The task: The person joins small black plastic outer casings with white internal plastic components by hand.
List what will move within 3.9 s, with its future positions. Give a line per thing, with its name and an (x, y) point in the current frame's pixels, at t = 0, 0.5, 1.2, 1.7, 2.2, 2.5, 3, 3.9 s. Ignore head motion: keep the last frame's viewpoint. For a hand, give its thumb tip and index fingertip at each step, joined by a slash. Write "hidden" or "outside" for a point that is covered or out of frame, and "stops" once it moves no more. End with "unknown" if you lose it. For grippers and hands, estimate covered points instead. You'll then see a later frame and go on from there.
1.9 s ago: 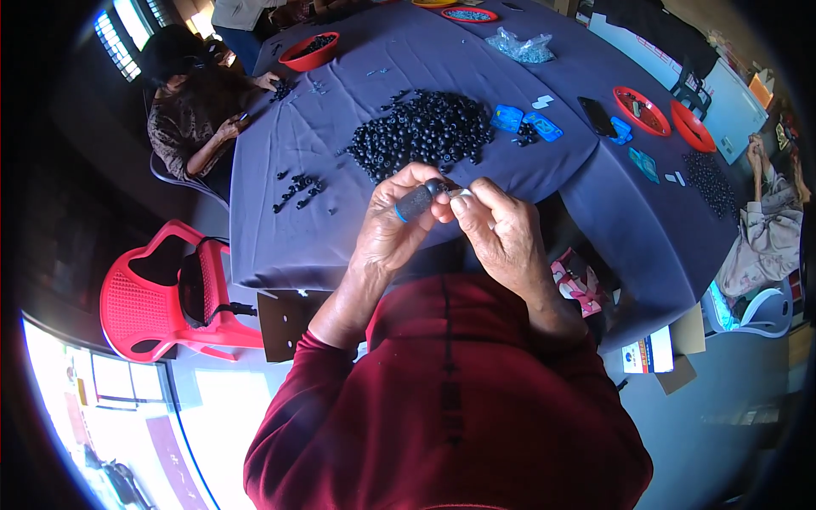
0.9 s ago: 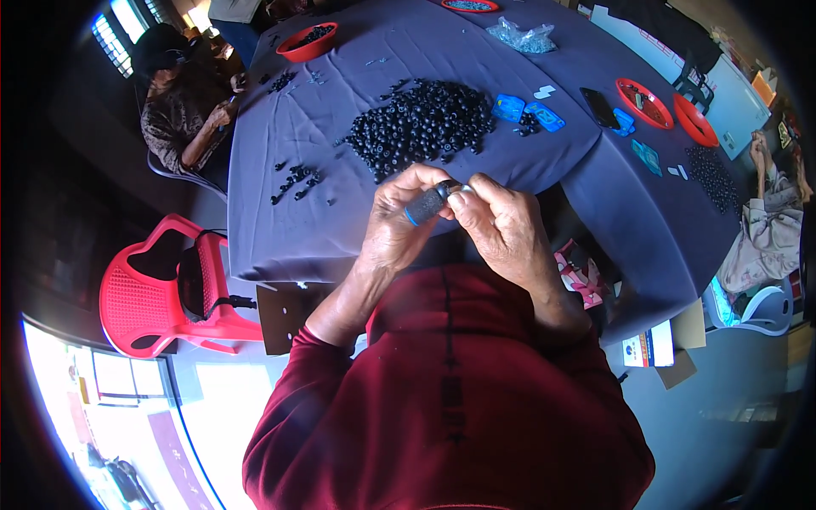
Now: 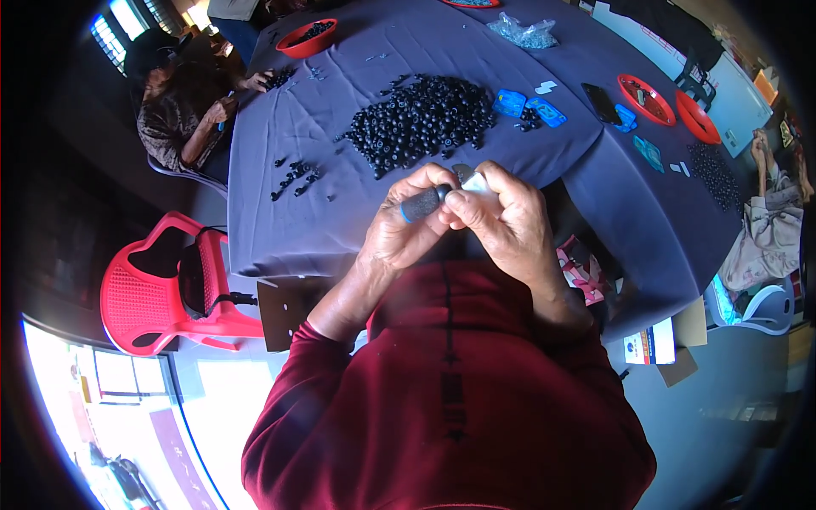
small white-handled blade tool: (473, 182) (458, 176) (455, 174) (455, 170) (463, 184) (462, 184) (461, 183) (474, 183)
small black plastic casing: (444, 193) (400, 149) hidden hidden hidden hidden hidden hidden
small black plastic casing: hidden hidden hidden (382, 165) (423, 178) (430, 181) (431, 180) (429, 189)
left hand: (423, 196)/(449, 184) (375, 154)/(394, 146) (366, 169)/(359, 158) (380, 167)/(380, 160) (414, 187)/(426, 166) (424, 187)/(436, 170) (424, 186)/(435, 168) (421, 196)/(437, 176)
right hand: (452, 197)/(466, 201) (446, 186)/(462, 197) (442, 182)/(464, 195) (443, 179)/(463, 194) (459, 188)/(467, 201) (458, 192)/(466, 201) (457, 192)/(469, 203) (464, 192)/(468, 208)

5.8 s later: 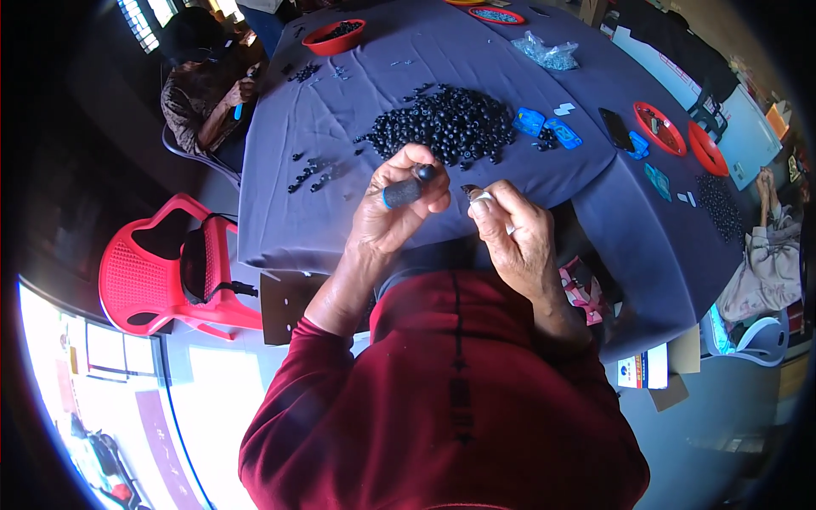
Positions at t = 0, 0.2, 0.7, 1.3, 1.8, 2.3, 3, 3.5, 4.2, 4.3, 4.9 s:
small white-handled blade tool: (478, 195) (477, 196) (476, 201) (476, 200) (468, 207) (491, 189) (487, 180) (475, 184) (474, 188) (473, 187) (482, 191)
small black plastic casing: (426, 172) (430, 174) (449, 187) (452, 190) (457, 191) (462, 198) (456, 190) hidden hidden hidden hidden
left hand: (397, 182)/(428, 160) (401, 187)/(435, 165) (435, 197)/(457, 179) (441, 201)/(460, 181) (442, 201)/(461, 183) (432, 197)/(460, 193) (435, 185)/(460, 191) (315, 163)/(309, 159) (388, 174)/(390, 166) (386, 171)/(386, 163) (415, 177)/(430, 160)
right hand: (476, 203)/(481, 210) (475, 205)/(481, 214) (477, 207)/(481, 213) (472, 207)/(485, 215) (464, 214)/(479, 220) (463, 206)/(488, 197) (479, 191)/(484, 196) (466, 193)/(480, 203) (464, 195)/(481, 208) (463, 195)/(480, 207) (479, 195)/(480, 210)

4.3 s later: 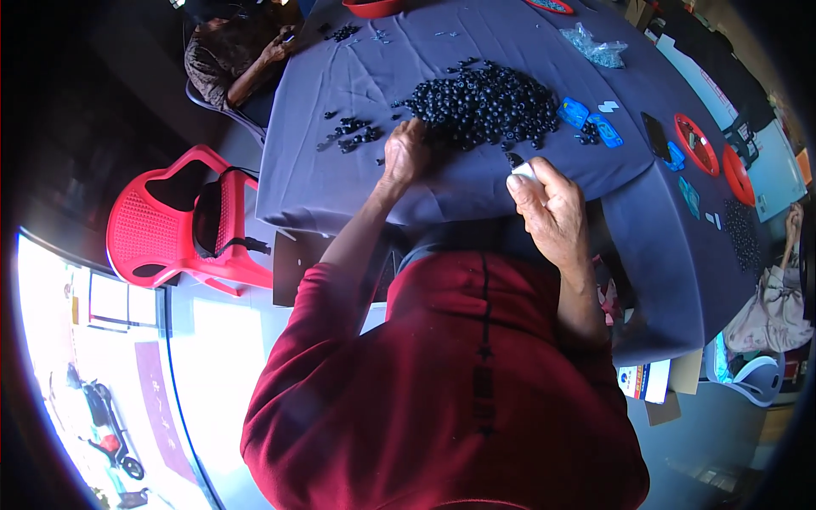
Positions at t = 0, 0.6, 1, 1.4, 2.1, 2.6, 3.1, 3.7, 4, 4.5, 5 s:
small white-handled blade tool: (522, 170) (533, 175) (533, 173) (534, 174) (523, 179) (526, 179) (530, 176) (527, 177) (527, 177) (524, 179) (541, 184)
small black plastic casing: hidden (481, 147) (497, 159) (499, 161) (501, 163) (501, 167) (504, 164) (505, 168) (504, 166) (505, 170) (504, 173)
left hand: (421, 140)/(423, 132) (466, 149)/(484, 134) (488, 161)/(503, 145) (490, 163)/(502, 149) (496, 172)/(509, 150) (490, 176)/(511, 154) (495, 170)/(506, 154) (498, 173)/(506, 156) (497, 171)/(506, 154) (503, 177)/(509, 162) (489, 174)/(509, 164)
right hand: (512, 176)/(525, 192) (531, 179)/(527, 195) (530, 180)/(528, 195) (529, 179)/(529, 196) (522, 184)/(522, 201) (524, 186)/(527, 199) (530, 180)/(535, 200) (526, 182)/(526, 196) (527, 181)/(526, 194) (517, 192)/(522, 200) (539, 189)/(537, 203)

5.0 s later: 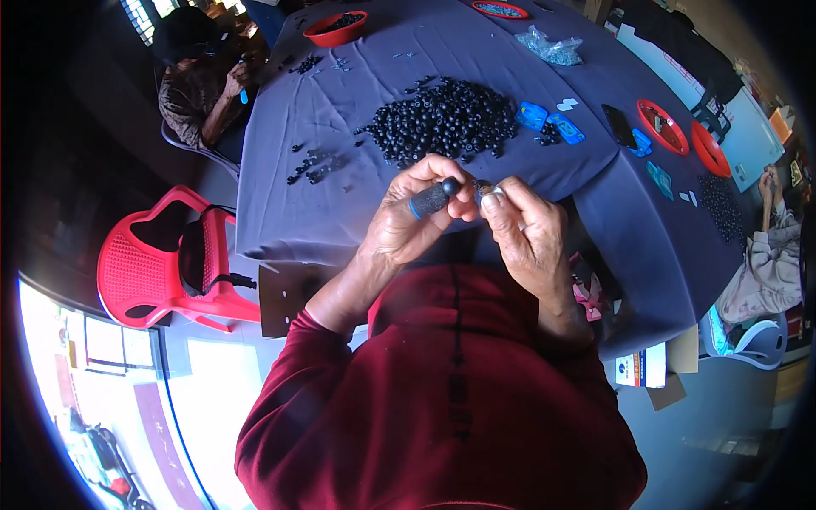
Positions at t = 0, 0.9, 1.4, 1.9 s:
small white-handled blade tool: (490, 191) (478, 190) (470, 180) (462, 190)
left hand: (437, 189)/(457, 176) (444, 198)/(454, 186) (314, 151)/(303, 149) (366, 124)/(368, 121)
right hand: (487, 196)/(489, 210) (462, 203)/(475, 204) (459, 188)/(478, 202) (454, 198)/(469, 206)

